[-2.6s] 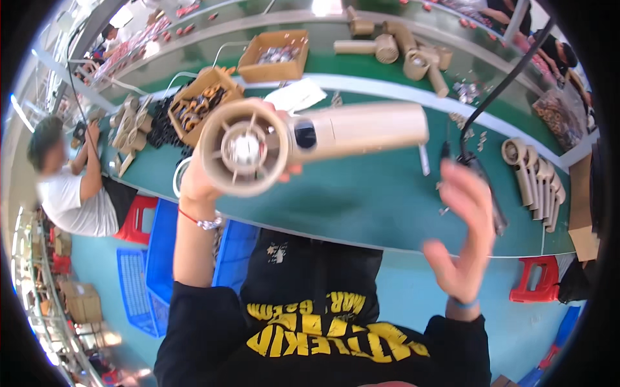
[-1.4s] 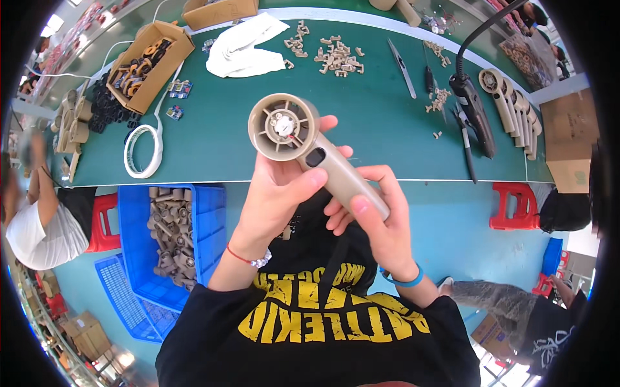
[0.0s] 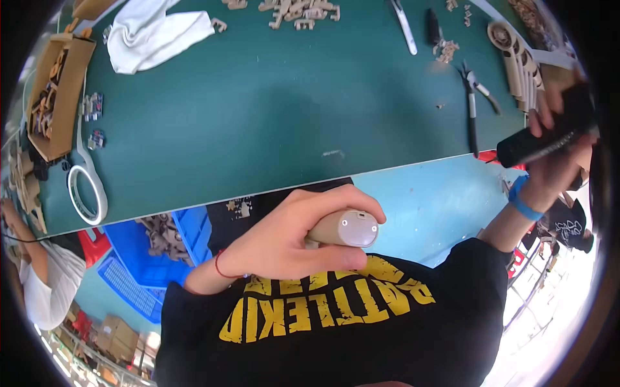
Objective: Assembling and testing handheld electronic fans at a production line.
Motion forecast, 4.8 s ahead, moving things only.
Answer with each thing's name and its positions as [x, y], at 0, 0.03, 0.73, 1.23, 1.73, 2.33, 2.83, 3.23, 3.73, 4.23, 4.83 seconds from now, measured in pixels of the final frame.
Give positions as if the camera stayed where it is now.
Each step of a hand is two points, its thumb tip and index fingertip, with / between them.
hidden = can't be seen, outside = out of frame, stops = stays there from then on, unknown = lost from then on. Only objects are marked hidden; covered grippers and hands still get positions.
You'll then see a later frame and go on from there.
beige handheld fan: [344, 228] [342, 227] [328, 228] [333, 227] [330, 217] [305, 185] [321, 213] [325, 219] [311, 198] [310, 165] [270, 215]
black electric screwdriver: [547, 134] [538, 136] [465, 198] [457, 202] [473, 163] [483, 109] [487, 164] [472, 177] [495, 149] [502, 114] [513, 70]
tiny silver screw: [344, 223] [345, 222] hidden hidden [366, 196] [342, 92] [356, 90] stops
tiny silver screw: [373, 229] [373, 227] hidden hidden hidden hidden hidden hidden [365, 164] [362, 132] [357, 94]
left hand: [365, 269]/[376, 222] [365, 268]/[373, 221] [361, 249]/[349, 221] [361, 245]/[346, 218] [361, 239]/[349, 205] [314, 123]/[318, 90] [349, 225]/[349, 186] [346, 230]/[346, 194] [338, 210]/[334, 157] [328, 161]/[314, 98] [292, 203]/[307, 184]
right hand: [562, 115]/[544, 91] [570, 120]/[552, 96] [554, 178]/[548, 169] [546, 159]/[537, 150] [570, 128]/[557, 108] [577, 180]/[559, 84] [591, 151]/[582, 112] [592, 174]/[580, 126] [590, 160]/[583, 126] [584, 170]/[569, 89] [523, 48]/[515, 51]

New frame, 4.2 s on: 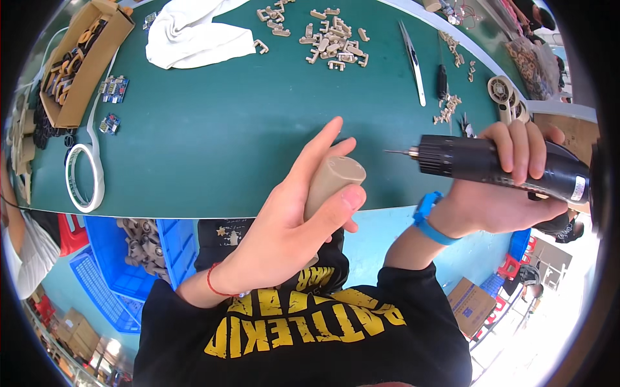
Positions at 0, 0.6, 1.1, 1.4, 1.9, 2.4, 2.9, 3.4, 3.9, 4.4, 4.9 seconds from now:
beige handheld fan: [329, 193] [293, 231] [290, 235] [327, 193] [328, 198] [332, 199] [344, 195] [310, 199] [344, 199] [371, 199] [358, 196]
black electric screwdriver: [499, 164] [511, 126] [508, 141] stops
beige fan handle cover with display window: hidden hidden [328, 218] [358, 187] [359, 195] [449, 141] [434, 118] [427, 123] stops
tiny silver screw: [379, 171] [380, 136] stops
left hand: [350, 191]/[341, 133] [319, 222]/[330, 208] [403, 203]/[371, 211] [302, 225]/[319, 166] [283, 211]/[315, 176] [300, 215]/[327, 174] [314, 214]/[338, 174] [284, 216]/[299, 178] [300, 214]/[314, 180] [297, 203]/[320, 174] [306, 214]/[329, 173]
right hand: [569, 207]/[559, 139] [523, 106]/[515, 109] [372, 220]/[387, 166] [376, 214]/[397, 169] [377, 226]/[392, 175] [439, 177]/[462, 150] [440, 167]/[449, 150] [456, 82]/[457, 67] [493, 64]/[489, 45] [408, 195]/[378, 173] [406, 191]/[365, 174]

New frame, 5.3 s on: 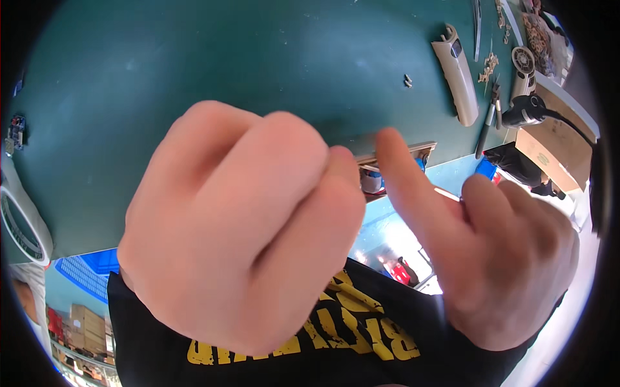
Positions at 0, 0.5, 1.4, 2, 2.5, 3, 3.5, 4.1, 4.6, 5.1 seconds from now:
beige handheld fan: [373, 172] [368, 158] [343, 172] [362, 178] [410, 152] [375, 168] [343, 187] [335, 181] [314, 178] [312, 174]
beige fan handle cover with display window: [456, 75] [456, 75] [456, 75] [456, 75] [456, 75] [456, 75] [456, 75] [456, 75] [456, 75] [497, 88]
thin black-handled screwdriver: hidden [433, 184] [530, 199] [448, 218] [413, 214] [401, 247] [395, 266] [392, 231] [518, 31] [469, 21]
left hand: [325, 178]/[360, 123] [276, 260]/[293, 235] [285, 192]/[343, 142] [311, 186]/[370, 142] [311, 193]/[368, 141] [321, 216]/[340, 179] [339, 234]/[341, 211] [291, 213]/[318, 182] [279, 203]/[312, 153] [273, 200]/[308, 149]
right hand: [453, 188]/[405, 146] [418, 152]/[407, 136] [516, 289]/[534, 203] [528, 337]/[496, 321] [492, 330]/[481, 304] [514, 376]/[482, 318] [498, 365]/[479, 324] [499, 343]/[458, 322] [531, 60]/[515, 34] [472, 82]/[474, 53]

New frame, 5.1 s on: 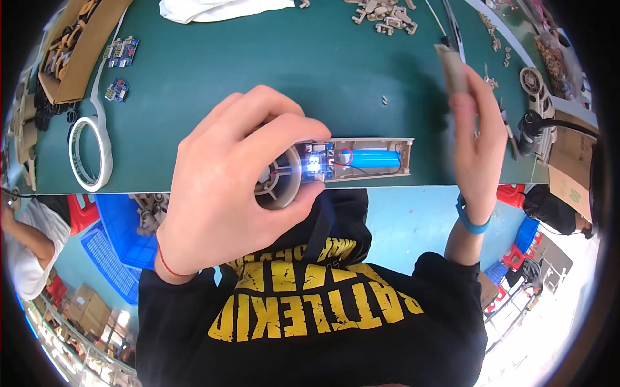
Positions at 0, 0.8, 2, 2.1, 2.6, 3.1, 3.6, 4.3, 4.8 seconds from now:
beige handheld fan: [320, 162] [326, 158] [320, 167] [320, 167] [325, 173] [306, 154] [342, 121] [290, 50] [325, 53]
beige fan handle cover with display window: [455, 85] [454, 120] [362, 165] [361, 164] [367, 171] [350, 183] [369, 168] [296, 103] [318, 109]
small beige switch button: hidden hidden [446, 84] [446, 84] [446, 84] [446, 84] [446, 84] [437, 98] [427, 115]
left hand: [292, 182]/[314, 138] [300, 179]/[322, 136] [310, 184]/[329, 129] [308, 184]/[327, 131] [304, 191]/[324, 147] [316, 184]/[286, 104] [353, 210]/[234, 61] [309, 100]/[327, 77] [335, 114]/[343, 81]
right hand: [459, 99]/[458, 75] [469, 103]/[445, 77] [357, 185]/[347, 141] [353, 188]/[346, 140] [380, 191]/[374, 173] [353, 200]/[363, 165] [378, 180]/[352, 178] [449, 100]/[442, 84] [433, 127]/[421, 87]

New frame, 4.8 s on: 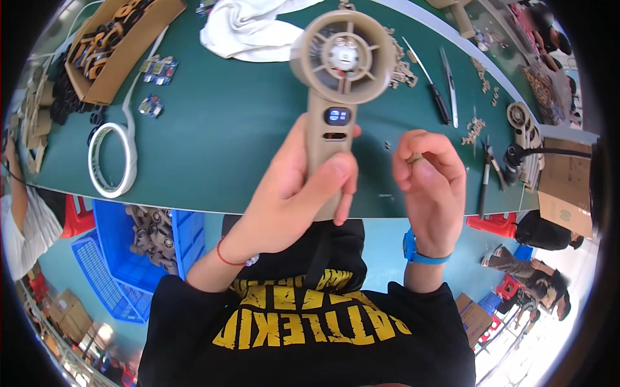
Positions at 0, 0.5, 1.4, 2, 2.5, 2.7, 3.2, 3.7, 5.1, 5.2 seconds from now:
beige handheld fan: [337, 106] [338, 110] [351, 129] [350, 136] [343, 134] [353, 135] [358, 130] [359, 133] [278, 129] [276, 129]
beige fan handle cover with display window: [329, 153] [336, 157] [340, 175] [336, 175] [329, 170] [336, 169] [341, 163] [337, 167] [333, 163] [334, 162]
metal tweezers: [449, 86] [449, 86] [449, 86] [449, 86] [449, 86] [449, 86] [449, 86] [449, 86] [353, 190] [352, 189]
small beige switch button: [415, 158] [345, 151] [345, 175] hidden hidden hidden hidden hidden hidden hidden
left hand: [343, 158]/[349, 130] [347, 178]/[345, 136] [347, 187]/[345, 143] [343, 185]/[343, 154] [329, 171]/[340, 151] [338, 174]/[344, 154] [338, 172]/[343, 152] [336, 173]/[343, 151] [339, 194]/[330, 94] [343, 192]/[326, 91]
right hand: [420, 168]/[411, 135] [362, 161]/[353, 149] [358, 176]/[367, 121] [352, 186]/[352, 139] [352, 186]/[345, 145] [356, 187]/[350, 147] [350, 180]/[347, 146] [354, 181]/[349, 147] [354, 201]/[361, 194] [354, 201]/[360, 194]

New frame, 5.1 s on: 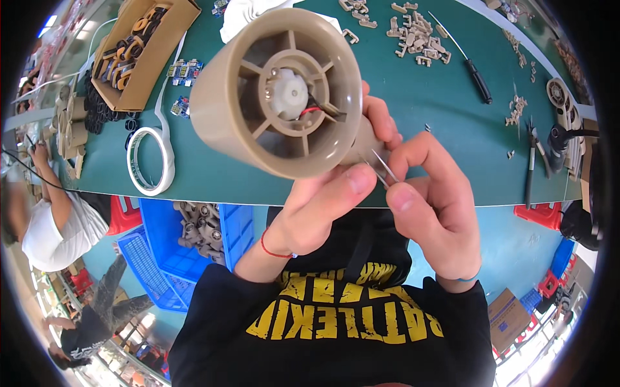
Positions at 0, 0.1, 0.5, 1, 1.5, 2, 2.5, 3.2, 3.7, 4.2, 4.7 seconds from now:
beige handheld fan: [305, 116] [302, 117] [311, 105] [309, 101] [316, 99] [309, 95] [309, 110] [310, 107] [329, 111] [334, 109] [348, 104]
beige fan handle cover with display window: [366, 150] [367, 148] [365, 146] [362, 143] [355, 138] [343, 132] [341, 159] [337, 158] [343, 161] [346, 156] [353, 152]
metal tweezers: [392, 178] [391, 177] [396, 175] [385, 169] [381, 160] [381, 149] [418, 155] [527, 80] [519, 81] [509, 81] [493, 83]
small beige switch button: hidden hidden hidden hidden hidden [358, 117] [362, 120] [488, 59] hidden hidden hidden
small beige switch button: hidden hidden hidden hidden hidden hidden hidden hidden hidden [444, 63] [372, 146]
left hand: [372, 183]/[359, 75] [376, 181]/[353, 73] [389, 182]/[360, 80] [380, 170]/[350, 81] [372, 155]/[347, 83] [359, 141]/[340, 88] [352, 130]/[354, 109] [336, 128]/[353, 101] [357, 135]/[368, 109] [351, 155]/[371, 98] [363, 160]/[380, 98]
right hand: [393, 190]/[401, 182] [392, 191]/[400, 183] [398, 194]/[408, 183] [379, 191]/[386, 179] [377, 179]/[380, 167] [387, 160]/[380, 156] [397, 160]/[395, 146] [497, 69]/[495, 65] [500, 48]/[504, 42] [457, 74]/[455, 61] [397, 151]/[390, 136]

